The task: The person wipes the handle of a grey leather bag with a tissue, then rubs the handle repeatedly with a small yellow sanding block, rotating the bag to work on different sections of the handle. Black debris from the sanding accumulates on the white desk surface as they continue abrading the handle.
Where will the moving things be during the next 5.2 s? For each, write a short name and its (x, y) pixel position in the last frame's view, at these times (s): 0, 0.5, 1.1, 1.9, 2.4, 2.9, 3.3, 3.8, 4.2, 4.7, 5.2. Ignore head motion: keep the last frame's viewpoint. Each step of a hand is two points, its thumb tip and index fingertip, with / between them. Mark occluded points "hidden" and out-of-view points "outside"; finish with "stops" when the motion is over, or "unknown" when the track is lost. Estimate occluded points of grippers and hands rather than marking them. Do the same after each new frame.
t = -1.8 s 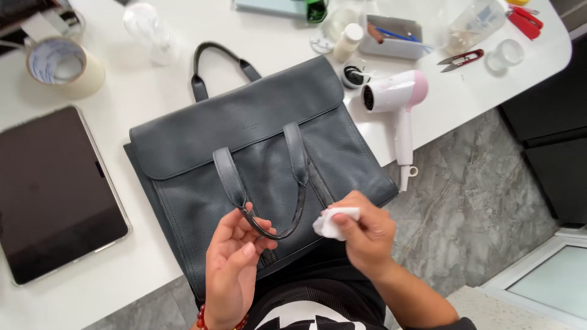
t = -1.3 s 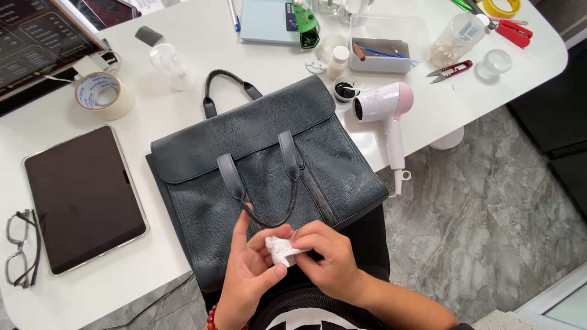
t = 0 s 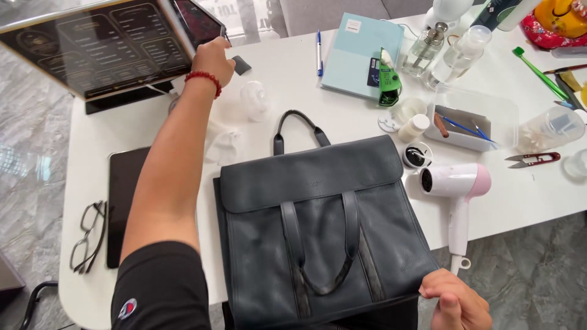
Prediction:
grey leather bag: (321, 229) (321, 229) (321, 229) (293, 208) (289, 209) stops
small yellow and black sandpaper piece: (240, 65) (241, 61) (321, 260) (302, 245) (315, 268) (311, 261) (312, 272) (316, 274) (344, 264) (317, 259) (314, 273)
left hand: (231, 61)/(226, 45) (238, 63)/(237, 59) (267, 278)/(262, 253) (301, 265)/(304, 248) (308, 269)/(303, 247) (306, 270)/(302, 248) (305, 270)/(300, 249) (306, 271)/(300, 250) (304, 272)/(299, 249) (303, 274)/(299, 252) (300, 274)/(297, 253)
right hand: (451, 297)/(431, 290) (459, 288)/(434, 283) (335, 262)/(338, 257) (314, 251)/(303, 241) (315, 265)/(302, 253) (311, 259)/(301, 246) (310, 263)/(299, 252) (309, 263)/(302, 252) (334, 248)/(327, 240) (314, 254)/(303, 242) (307, 266)/(297, 254)

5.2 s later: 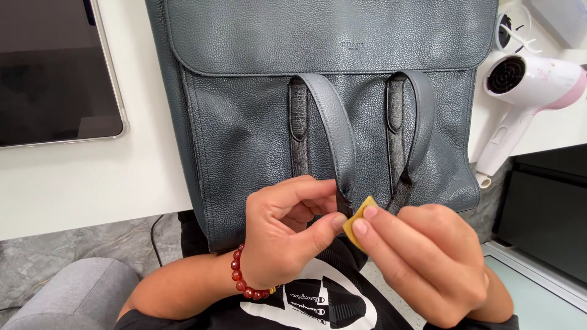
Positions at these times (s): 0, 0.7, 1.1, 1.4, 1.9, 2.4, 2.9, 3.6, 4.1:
small yellow and black sandpaper piece: (357, 225) (359, 211) (359, 228) (358, 227) (357, 232) (357, 221) (406, 217) (361, 214) (359, 214)
left hand: (337, 223)/(338, 187) (341, 222)/(342, 187) (342, 221)/(343, 188) (341, 220)/(343, 188) (340, 220)/(341, 187) (340, 217)/(340, 184) (349, 219)/(342, 173) (345, 212)/(343, 171) (345, 215)/(342, 176)
right hand: (365, 225)/(367, 213) (368, 219)/(365, 206) (363, 228)/(364, 222) (361, 229)/(362, 220) (360, 234)/(364, 228) (365, 225)/(364, 214) (399, 199)/(412, 193) (369, 215)/(367, 209) (366, 217)/(361, 211)

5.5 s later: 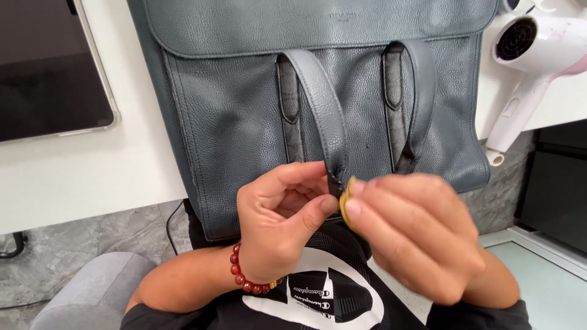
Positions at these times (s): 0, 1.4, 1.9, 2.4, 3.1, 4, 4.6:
grey leather bag: (324, 81) (324, 81) (318, 85) (311, 81) (309, 82) (315, 83) (319, 82)
small yellow and black sandpaper piece: (347, 203) (375, 193) (371, 171) (365, 166) (386, 175) (368, 173) (347, 197)
left hand: (328, 203)/(324, 169) (336, 213)/(329, 173) (338, 208)/(331, 167) (348, 200)/(336, 157) (339, 204)/(330, 160) (336, 204)/(330, 164) (333, 204)/(329, 163)
right hand: (362, 197)/(359, 195) (376, 182)/(394, 185) (380, 172)/(377, 165) (360, 170)/(362, 165) (380, 172)/(388, 164) (373, 179)/(365, 178) (367, 199)/(351, 198)

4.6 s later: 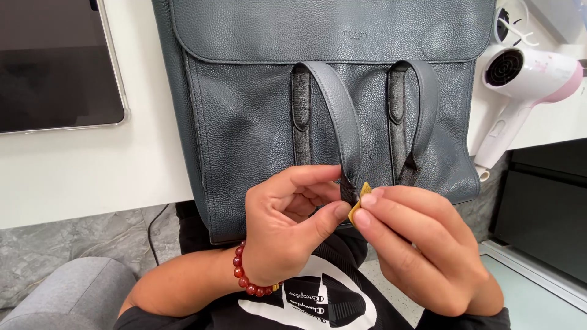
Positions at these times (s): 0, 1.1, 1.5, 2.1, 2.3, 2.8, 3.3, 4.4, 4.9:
grey leather bag: (334, 93) (330, 93) (326, 96) (315, 96) (316, 94) (322, 90) (332, 91) (343, 89) (340, 90)
small yellow and black sandpaper piece: (360, 204) (358, 214) (401, 196) (364, 206) (362, 195) (362, 191) (376, 209) (386, 193) (385, 190)
left hand: (341, 211)/(338, 172) (337, 209)/(333, 172) (340, 202)/(330, 165) (346, 209)/(333, 187) (346, 210)/(331, 190) (348, 213)/(327, 196) (345, 217)/(322, 198) (345, 214)/(328, 189) (347, 214)/(325, 173)
right hand: (377, 207)/(365, 206) (374, 221)/(363, 218) (419, 197)/(418, 195) (366, 204)/(370, 201) (365, 198)/(366, 196) (375, 188)/(369, 186) (372, 199)/(389, 192) (383, 183)/(396, 180) (390, 191)/(395, 186)

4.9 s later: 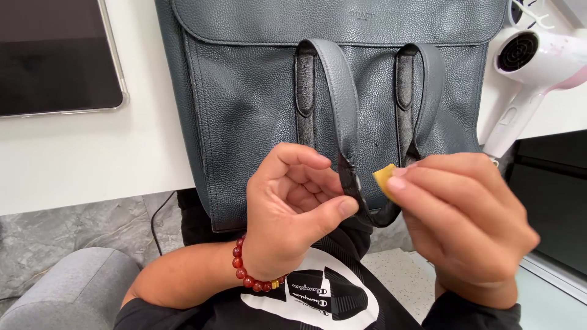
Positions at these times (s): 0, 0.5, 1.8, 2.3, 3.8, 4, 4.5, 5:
grey leather bag: (339, 79) (320, 81) (338, 80) (338, 85) (344, 85) (344, 85) (341, 90) (336, 83)
small yellow and black sandpaper piece: (385, 180) (414, 206) (381, 209) (394, 219) (393, 200) (401, 210) (436, 229) (382, 211)
left hand: (347, 205)/(325, 164) (369, 196)/(326, 167) (363, 201)/(326, 187) (363, 198)/(327, 187) (364, 200)/(362, 179) (363, 199)/(356, 177) (367, 199)/(362, 177) (371, 198)/(369, 180)
right hand: (390, 181)/(396, 175) (385, 196)/(396, 176) (384, 198)/(383, 189) (391, 245)/(394, 198) (386, 217)/(402, 203) (393, 220)/(416, 208) (428, 204)/(443, 203) (372, 222)/(386, 196)

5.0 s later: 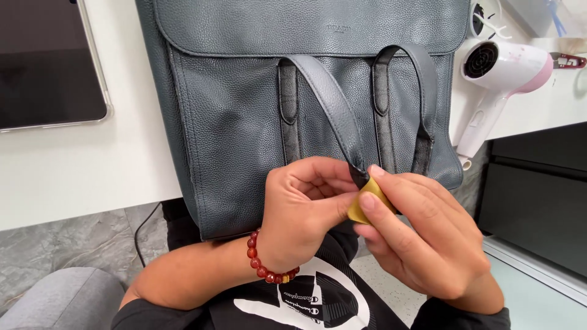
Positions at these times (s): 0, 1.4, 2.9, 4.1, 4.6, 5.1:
grey leather bag: (318, 86) (318, 94) (326, 83) (395, 189) (426, 303) (314, 226)
small yellow and black sandpaper piece: (366, 204) (368, 197) (360, 202) (524, 285) outside (385, 230)
left hand: (357, 194)/(354, 177) (347, 179)/(351, 176) (338, 173)/(339, 164) (182, 68)/outside (192, 316)/outside (187, 184)/(155, 180)
right hand: (357, 215)/(368, 189) (370, 212)/(381, 184) (358, 211)/(372, 191) outside/(539, 269) outside (407, 209)/(389, 216)

